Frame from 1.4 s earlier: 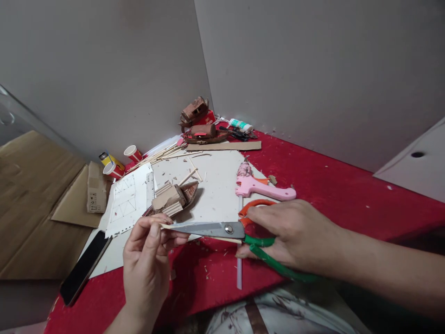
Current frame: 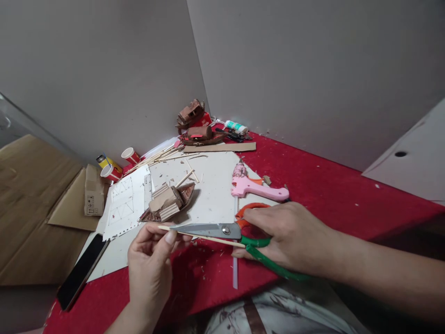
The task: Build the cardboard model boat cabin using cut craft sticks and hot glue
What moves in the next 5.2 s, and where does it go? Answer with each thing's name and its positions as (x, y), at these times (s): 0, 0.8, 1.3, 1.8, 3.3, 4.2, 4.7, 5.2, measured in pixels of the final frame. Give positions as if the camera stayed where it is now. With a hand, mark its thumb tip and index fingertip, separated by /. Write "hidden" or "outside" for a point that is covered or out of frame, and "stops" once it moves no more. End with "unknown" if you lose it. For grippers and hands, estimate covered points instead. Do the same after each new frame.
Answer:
scissors with green and orange handles: (240, 231) (239, 230) (238, 231) (237, 230) (275, 197) (234, 226) (286, 166) (289, 160)
trimmed wooden craft stick: (203, 238) (209, 241) (206, 239) (206, 237) (201, 248) (198, 243) (151, 234) (135, 243)
left hand: (175, 230)/(170, 233) (179, 231)/(172, 234) (182, 232)/(173, 234) (182, 231)/(173, 234) (172, 222)/(169, 223) (207, 244)/(204, 245) (149, 223)/(150, 232) (130, 230)/(128, 234)
right hand: (234, 246)/(259, 239) (236, 242)/(255, 236) (240, 236)/(252, 236) (232, 246)/(252, 236) (258, 210)/(285, 212) (211, 267)/(225, 250) (272, 186)/(279, 180) unknown

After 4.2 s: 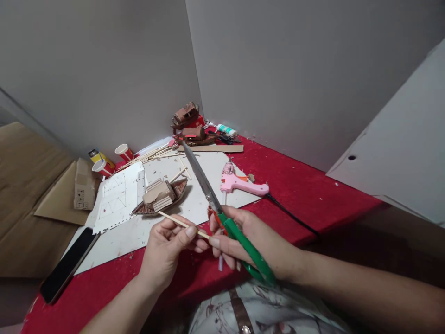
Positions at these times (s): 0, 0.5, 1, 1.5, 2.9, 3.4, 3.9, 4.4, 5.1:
scissors with green and orange handles: (221, 212) (266, 164) (268, 161) (270, 159) (270, 163) (291, 155) stops
trimmed wooden craft stick: (189, 228) (145, 220) (126, 235) stops
unpainted cardboard model boat: (161, 197) (161, 197) (161, 197) (161, 197) (161, 197) (160, 199) (163, 199) (159, 198) (135, 189)
left hand: (197, 228)/(194, 230) (145, 208)/(145, 217) (122, 221)/(120, 225) (161, 254)/(160, 240) (161, 310)/(169, 303) (148, 215)/(134, 189) (155, 214)/(141, 184) (152, 212)/(138, 187) (131, 196)/(118, 185)
right hand: (200, 243)/(213, 233) (254, 180)/(261, 175) unknown

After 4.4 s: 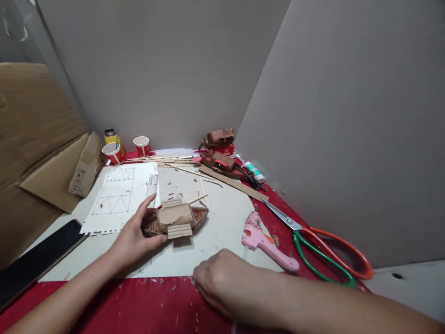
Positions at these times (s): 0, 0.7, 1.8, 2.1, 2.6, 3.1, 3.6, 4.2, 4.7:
unpainted cardboard model boat: (176, 220) (157, 203) (176, 226) (180, 230) (182, 228) (175, 216) (174, 214) (168, 211) (170, 209)
pink hot glue gun: (260, 239) (259, 235) (299, 208) (288, 203) (283, 194) (282, 196) (280, 196) (276, 199) hidden
left hand: (163, 234)/(154, 195) (152, 211)/(135, 185) (163, 239)/(156, 203) (167, 245)/(161, 204) (170, 244)/(156, 203) (163, 226)/(153, 199) (158, 220)/(151, 200) (153, 216)/(150, 200) (150, 219)/(146, 197)
right hand: (207, 283)/(208, 287) (279, 257)/(269, 239) (306, 238)/(291, 219) (297, 230)/(284, 210) (286, 213)/(278, 202) (288, 215)/(279, 201) (291, 217)/(279, 198) (291, 220)/(281, 197) unknown

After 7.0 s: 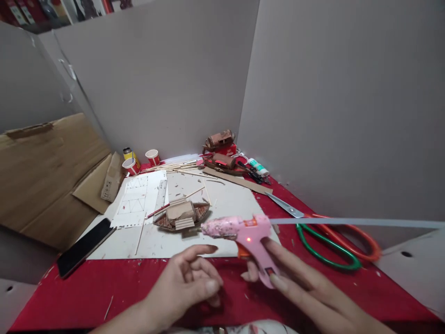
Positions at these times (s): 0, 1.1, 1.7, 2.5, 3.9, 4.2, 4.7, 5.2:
pink hot glue gun: (249, 234) (230, 251) (269, 222) (268, 194) stops
red pencil: (157, 212) (157, 212) (157, 212) (157, 212) (168, 201) (158, 192) (151, 188) (151, 188)
thin wooden craft stick: (192, 194) (192, 194) (192, 194) (192, 194) (184, 193) (172, 184) (168, 187) (168, 187)
left hand: (215, 284)/(215, 250) (252, 277)/(249, 287) (244, 274)/(244, 258) (173, 272)/(179, 269) (163, 208)/(162, 206) (156, 198)/(153, 198) (163, 201)/(162, 205) (168, 213)/(167, 216)
right hand: (272, 274)/(255, 238) (261, 299)/(235, 255) (292, 265)/(279, 226) (278, 194)/(274, 189) (202, 265)/(196, 272) (205, 260)/(196, 260) (217, 239)/(206, 236) (216, 203)/(214, 190)

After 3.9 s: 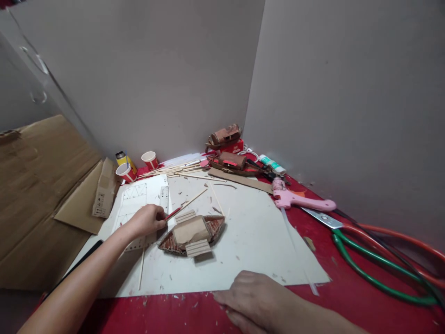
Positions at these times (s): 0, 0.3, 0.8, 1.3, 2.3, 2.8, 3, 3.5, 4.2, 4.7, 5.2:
trimmed wooden craft stick: (142, 265) (142, 265) (142, 265) (142, 265) (142, 265) (142, 265) (142, 265) (142, 265) (145, 263) (147, 261) (199, 194)
unpainted cardboard model boat: (193, 235) (193, 235) (193, 235) (190, 237) (115, 221) (119, 222) (119, 223) (119, 223) (109, 225) (107, 223) (109, 226)
red pencil: (172, 215) (160, 205) (149, 219) stops
thin wooden craft stick: (190, 202) (175, 193) (170, 197) (170, 197) (170, 197) (170, 204) (180, 179) (183, 180) hidden hidden hidden
left hand: (167, 224)/(165, 221) (158, 211)/(154, 212) (167, 219)/(166, 222) (174, 236)/(174, 237) (107, 241)/(104, 236) (107, 247)/(104, 243) (108, 247)/(107, 236) (107, 245)/(106, 234) (98, 242)/(99, 239) (95, 243)/(94, 237) (99, 242)/(99, 236)
right hand: (231, 319)/(222, 328) (232, 309)/(219, 305) (246, 277)/(228, 269) (231, 216)/(225, 199) (186, 223)/(179, 211) (189, 197)/(186, 191) (188, 188)/(186, 183) (172, 226)/(168, 205) (151, 320)/(147, 293) (149, 283)/(155, 277) (205, 193)/(205, 186)

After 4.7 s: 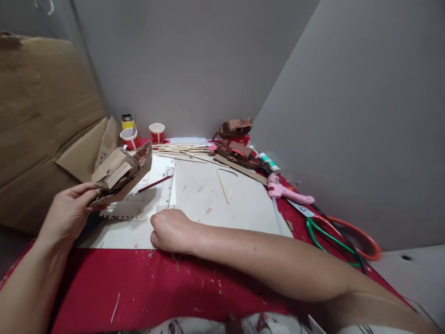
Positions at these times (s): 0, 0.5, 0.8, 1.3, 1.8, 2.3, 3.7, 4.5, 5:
trimmed wooden craft stick: (150, 221) (202, 171) stops
unpainted cardboard model boat: (122, 174) (125, 178) (126, 177) (124, 174) (128, 175) (123, 170) (127, 171) (125, 173) (137, 177)
left hand: (105, 193)/(101, 188) (111, 192)/(108, 187) (110, 193)/(107, 187) (109, 193)/(105, 188) (110, 191)/(108, 189) (105, 191)/(105, 188) (112, 190)/(108, 188) (112, 191)/(110, 187) (120, 196)/(116, 192)
right hand: (153, 238)/(158, 235) (210, 171)/(210, 165) (226, 176)/(225, 170) (226, 204)/(223, 194) (205, 282)/(202, 240) outside (230, 306)/(221, 261) (205, 280)/(197, 262) (197, 260)/(199, 262)

